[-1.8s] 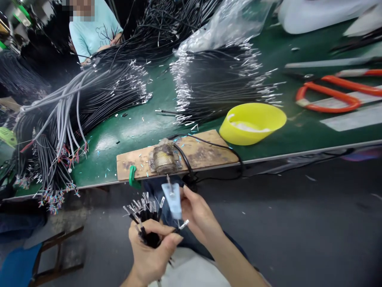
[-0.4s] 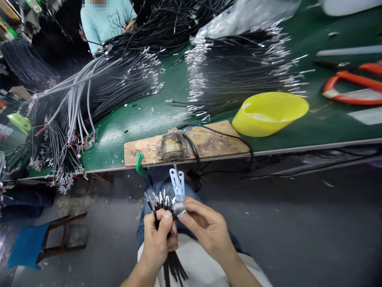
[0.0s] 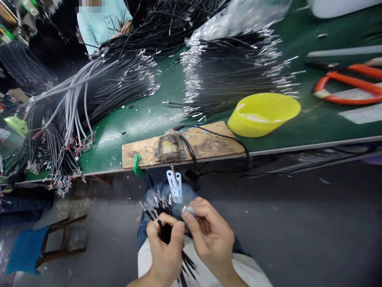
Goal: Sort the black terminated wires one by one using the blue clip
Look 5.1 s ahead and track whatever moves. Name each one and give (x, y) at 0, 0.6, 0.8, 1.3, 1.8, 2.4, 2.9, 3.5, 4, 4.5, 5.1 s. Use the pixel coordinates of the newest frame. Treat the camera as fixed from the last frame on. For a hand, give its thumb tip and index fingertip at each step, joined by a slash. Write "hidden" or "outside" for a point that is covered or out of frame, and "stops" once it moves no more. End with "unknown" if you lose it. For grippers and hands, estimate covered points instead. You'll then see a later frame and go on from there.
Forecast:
bundle of black wires: (164, 230) (157, 221) (161, 224) (159, 223) (157, 222) (148, 222) (153, 215) (154, 222) (164, 231) (160, 227) (162, 226)
left hand: (177, 220)/(178, 232) (168, 209)/(170, 225) (173, 215)/(174, 228) (173, 211)/(174, 228) (166, 208)/(170, 225) (172, 225)/(170, 226) (176, 214)/(175, 218) (167, 213)/(172, 207) (184, 228)/(185, 235) (167, 217)/(168, 227) (172, 217)/(183, 241)
right hand: (185, 210)/(189, 223) (187, 221)/(193, 238) (186, 209)/(184, 214) (182, 212)/(186, 226) (178, 216)/(178, 216) (170, 178)/(179, 192) (168, 172)/(176, 188) (192, 192)/(200, 213) (177, 218)/(182, 229) (175, 213)/(176, 225) (175, 207)/(183, 222)

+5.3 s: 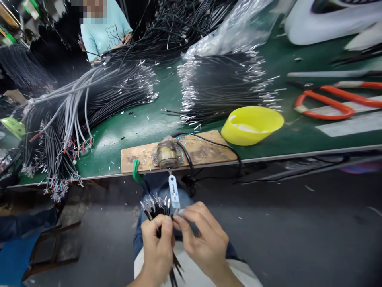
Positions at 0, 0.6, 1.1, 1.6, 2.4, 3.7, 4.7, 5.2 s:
bundle of black wires: (160, 226) (150, 226) (155, 219) (153, 225) hidden (157, 219) (156, 229) (150, 225)
left hand: (169, 217)/(183, 239) (174, 228)/(177, 227) (177, 216)/(178, 222) (172, 222)/(175, 225) unknown
right hand: (179, 212)/(178, 223) (174, 178)/(174, 194) (170, 177)/(171, 190) (182, 184)/(186, 203) (173, 210)/(175, 217) (170, 208)/(176, 219) (173, 214)/(176, 227) (176, 204)/(176, 213)

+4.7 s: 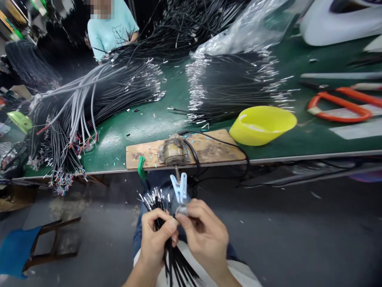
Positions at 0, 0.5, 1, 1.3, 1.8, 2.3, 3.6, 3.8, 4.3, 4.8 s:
bundle of black wires: (160, 223) (154, 220) (154, 211) (155, 210) (154, 223) (155, 221) (150, 220) (146, 218) (152, 212) (152, 220)
left hand: (174, 218)/(172, 232) (178, 225)/(176, 226) (179, 212)/(178, 213) (180, 213)/(178, 216) (173, 227)/(171, 232) (169, 222)/(170, 230) (171, 220)/(169, 222) (171, 221)/(168, 221) (175, 211)/(176, 213) (180, 225)/(177, 223)
right hand: (178, 209)/(180, 222) (181, 199)/(180, 209) (177, 172)/(177, 188) (177, 171)/(174, 187) (181, 222)/(172, 218) (181, 219)/(176, 227) (181, 197)/(176, 203) (184, 176)/(172, 191) (178, 172)/(176, 183) (188, 181)/(186, 196)

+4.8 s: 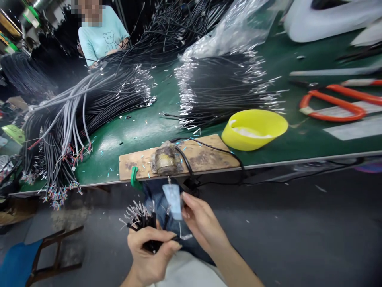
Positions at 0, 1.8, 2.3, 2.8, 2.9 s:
bundle of black wires: (148, 237) (167, 261) (165, 262) (160, 259) (160, 259)
left hand: (177, 241)/(175, 239) (189, 278)/(194, 286) (188, 284)/outside (179, 281)/outside (179, 282)/outside

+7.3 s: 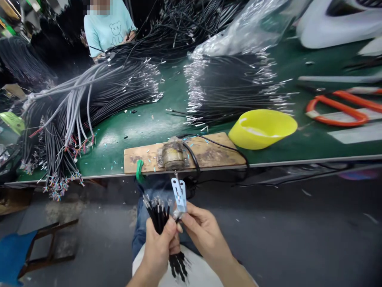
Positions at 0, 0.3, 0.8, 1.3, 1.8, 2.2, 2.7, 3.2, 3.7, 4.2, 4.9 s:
bundle of black wires: (164, 230) (164, 225) (158, 227) (153, 220) (155, 217) (159, 230) (160, 237) (162, 235) (162, 233) (156, 222) (152, 223)
left hand: (171, 216)/(172, 226) (175, 217)/(177, 231) (178, 226)/(173, 228) (180, 223)/(172, 223) (183, 218)/(177, 223) (183, 230)/(177, 224) (174, 230)/(171, 232) (174, 226)/(173, 235) (186, 234)/(180, 239) (181, 224)/(175, 224) (164, 220)/(165, 228)
right hand: (179, 211)/(173, 221) (180, 213)/(181, 222) (185, 216)/(180, 222) (173, 181)/(178, 194) (182, 177)/(182, 195) (192, 215)/(199, 229) (186, 224)/(184, 235) (186, 228)/(181, 227) (191, 228)/(185, 233) (186, 181)/(169, 189) (171, 218)/(170, 223)

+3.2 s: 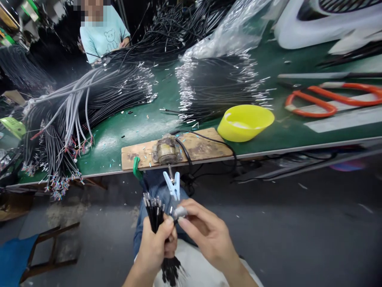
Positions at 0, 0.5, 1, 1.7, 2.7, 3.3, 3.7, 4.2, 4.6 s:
bundle of black wires: (159, 226) (158, 223) (152, 213) (150, 216) (146, 212) (153, 207) (153, 217) (161, 227) (157, 227)
left hand: (170, 217)/(170, 227) (180, 222)/(176, 228) (175, 213)/(171, 215) (161, 213)/(163, 221) (162, 205)/(165, 213) (174, 206)/(174, 211) (175, 214)/(175, 216) (181, 228)/(176, 233) (167, 216)/(167, 227)
right hand: (180, 217)/(176, 217) (184, 216)/(180, 222) (178, 173)/(164, 182) (167, 209)/(167, 214) (177, 181)/(162, 188) (175, 174)/(168, 185) (185, 180)/(175, 190) (169, 217)/(169, 221) (175, 210)/(178, 225)

